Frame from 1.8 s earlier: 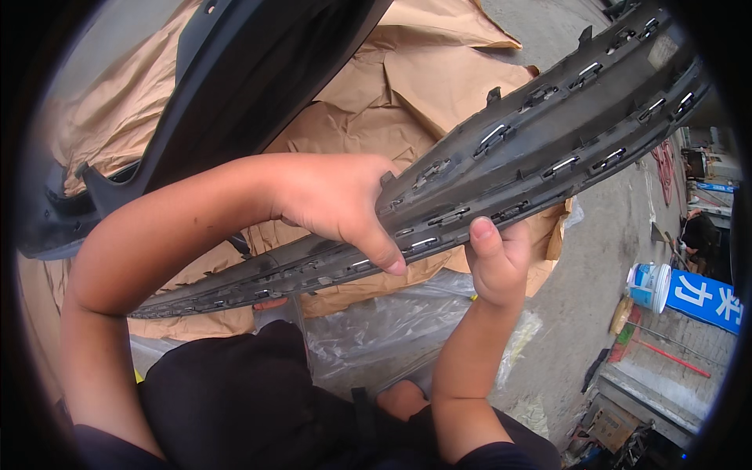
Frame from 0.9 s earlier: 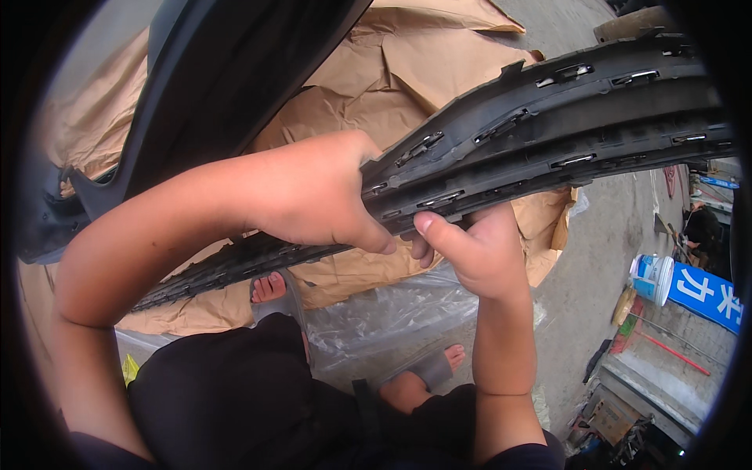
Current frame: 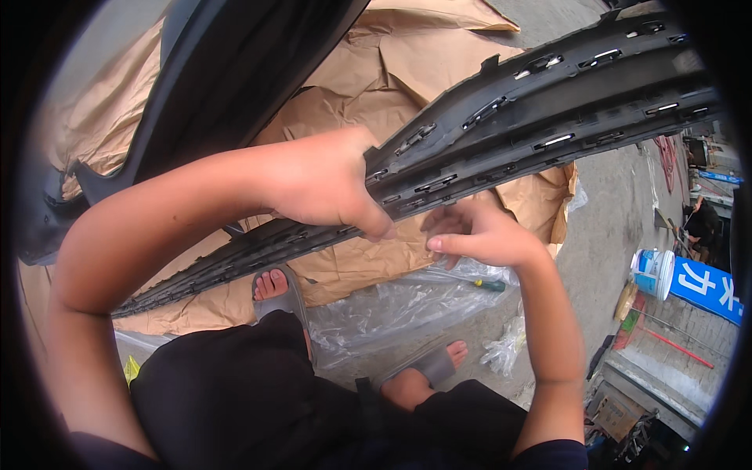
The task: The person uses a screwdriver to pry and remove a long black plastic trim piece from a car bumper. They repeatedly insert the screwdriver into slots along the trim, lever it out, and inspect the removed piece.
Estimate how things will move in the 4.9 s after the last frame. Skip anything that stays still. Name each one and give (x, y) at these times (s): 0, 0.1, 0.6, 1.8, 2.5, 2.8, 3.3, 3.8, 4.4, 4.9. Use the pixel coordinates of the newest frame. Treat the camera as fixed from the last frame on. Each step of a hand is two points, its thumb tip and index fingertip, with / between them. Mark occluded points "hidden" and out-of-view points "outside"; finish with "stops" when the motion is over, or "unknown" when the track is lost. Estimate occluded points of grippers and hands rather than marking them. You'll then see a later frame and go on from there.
long black plastic trim piece: (405, 179) (408, 184) (404, 182) (405, 178) (366, 177) (361, 185) (359, 193) (358, 167) (358, 172) (349, 148)
green and yellow screwdriver: (478, 282) hidden hidden (510, 258) (484, 250) (505, 221) (488, 238) (495, 257) (489, 244) (501, 305)
left hand: (386, 239)/(377, 211) (389, 244)/(380, 215) (390, 238)/(377, 215) (392, 222)/(387, 205) (364, 216)/(354, 201) (359, 226)/(355, 206) (360, 236)/(353, 212) (362, 206)/(356, 194) (354, 213)/(351, 197) (352, 200)/(363, 165)
right hand: (430, 249)/(431, 237) (449, 288)/(453, 264) (484, 289)/(484, 280) (547, 296)/(533, 260) (535, 297)/(511, 258) (534, 239)/(521, 209) (531, 265)/(512, 236) (540, 301)/(521, 258) (533, 278)/(515, 239) (527, 353)/(521, 306)

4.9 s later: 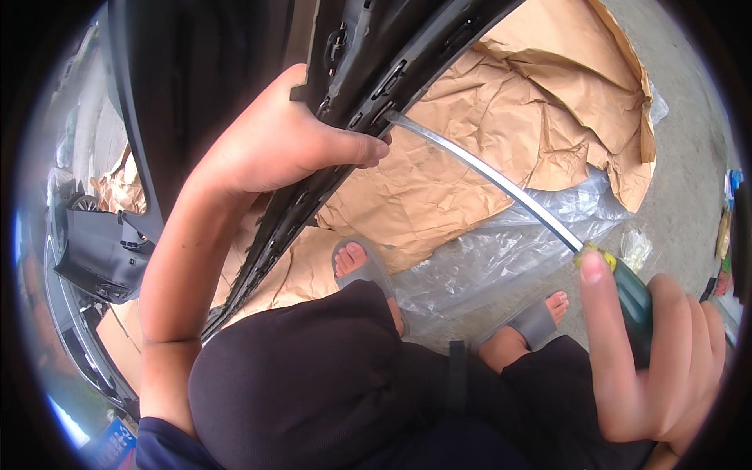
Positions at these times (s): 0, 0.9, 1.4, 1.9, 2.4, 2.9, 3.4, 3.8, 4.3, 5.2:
long black plastic trim piece: (350, 103) (446, 167) (441, 155) (452, 165) (458, 166) (457, 167) (453, 167) (453, 170) (453, 168) (450, 165)
green and yellow screwdriver: (585, 254) (552, 205) (522, 147) (518, 143) (519, 149) (513, 153) (504, 154) (503, 126) (526, 167) (505, 196)
left hand: (372, 156)/(376, 115) (445, 203)/(441, 188) (439, 189)/(439, 180) (444, 195)/(443, 188) (449, 198)/(447, 186) (447, 197)/(445, 185) (449, 196)/(446, 181) (445, 200)/(445, 185) (446, 197)/(447, 182) (445, 193)/(445, 182)
right hand: (615, 325)/(601, 261) (592, 228)/(576, 203) (539, 153)/(526, 141) (534, 142)/(530, 134) (537, 149)/(534, 143) (536, 156)/(527, 150) (528, 156)/(520, 151) (525, 119)/(521, 110) (548, 175)/(542, 160) (530, 216)/(518, 192)

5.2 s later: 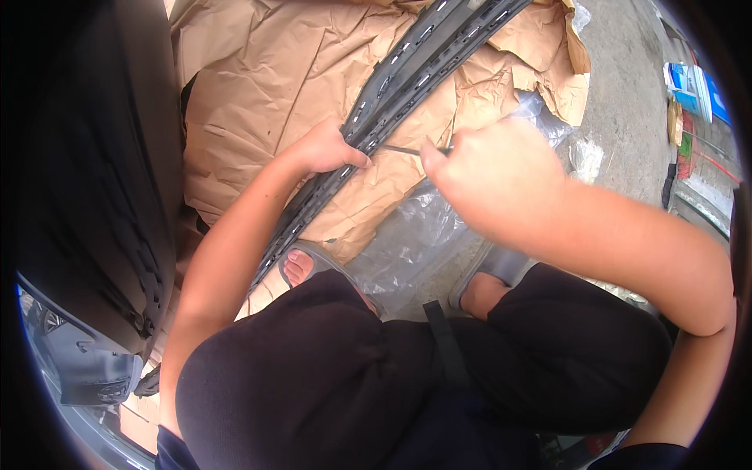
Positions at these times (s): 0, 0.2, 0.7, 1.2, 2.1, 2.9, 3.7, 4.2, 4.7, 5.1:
green and yellow screwdriver: (432, 154) (448, 162) (428, 151) (444, 179) (451, 177) (452, 177) (448, 164) (468, 178) (456, 170) (443, 170)
right hand: (467, 168)/(446, 145) (466, 175)/(455, 157) (464, 167)/(455, 162) (454, 193)/(453, 180) (455, 191)/(453, 174) (454, 192)/(453, 176) (466, 184)/(471, 171) (482, 195)/(480, 181) (466, 188)/(470, 180) (453, 189)/(460, 185)

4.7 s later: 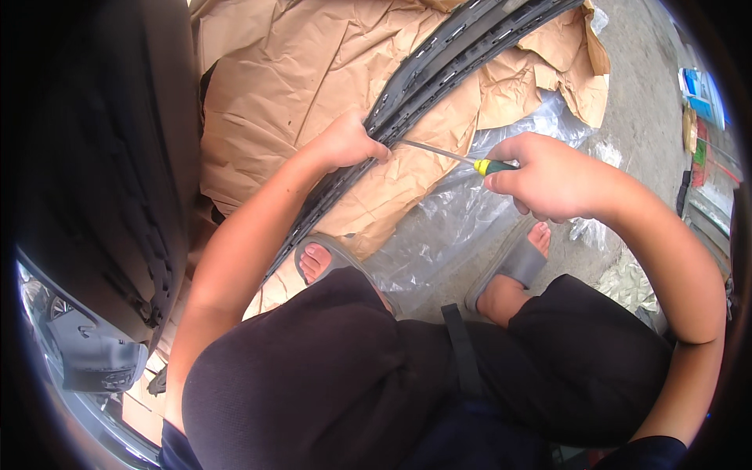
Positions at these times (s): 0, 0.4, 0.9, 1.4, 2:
green and yellow screwdriver: (481, 166) (468, 165) (454, 172) (443, 172) (444, 191)
right hand: (492, 184)/(494, 177) (478, 184)/(485, 182) (461, 191)/(465, 180) (447, 170)/(445, 187) (448, 205)/(441, 191)

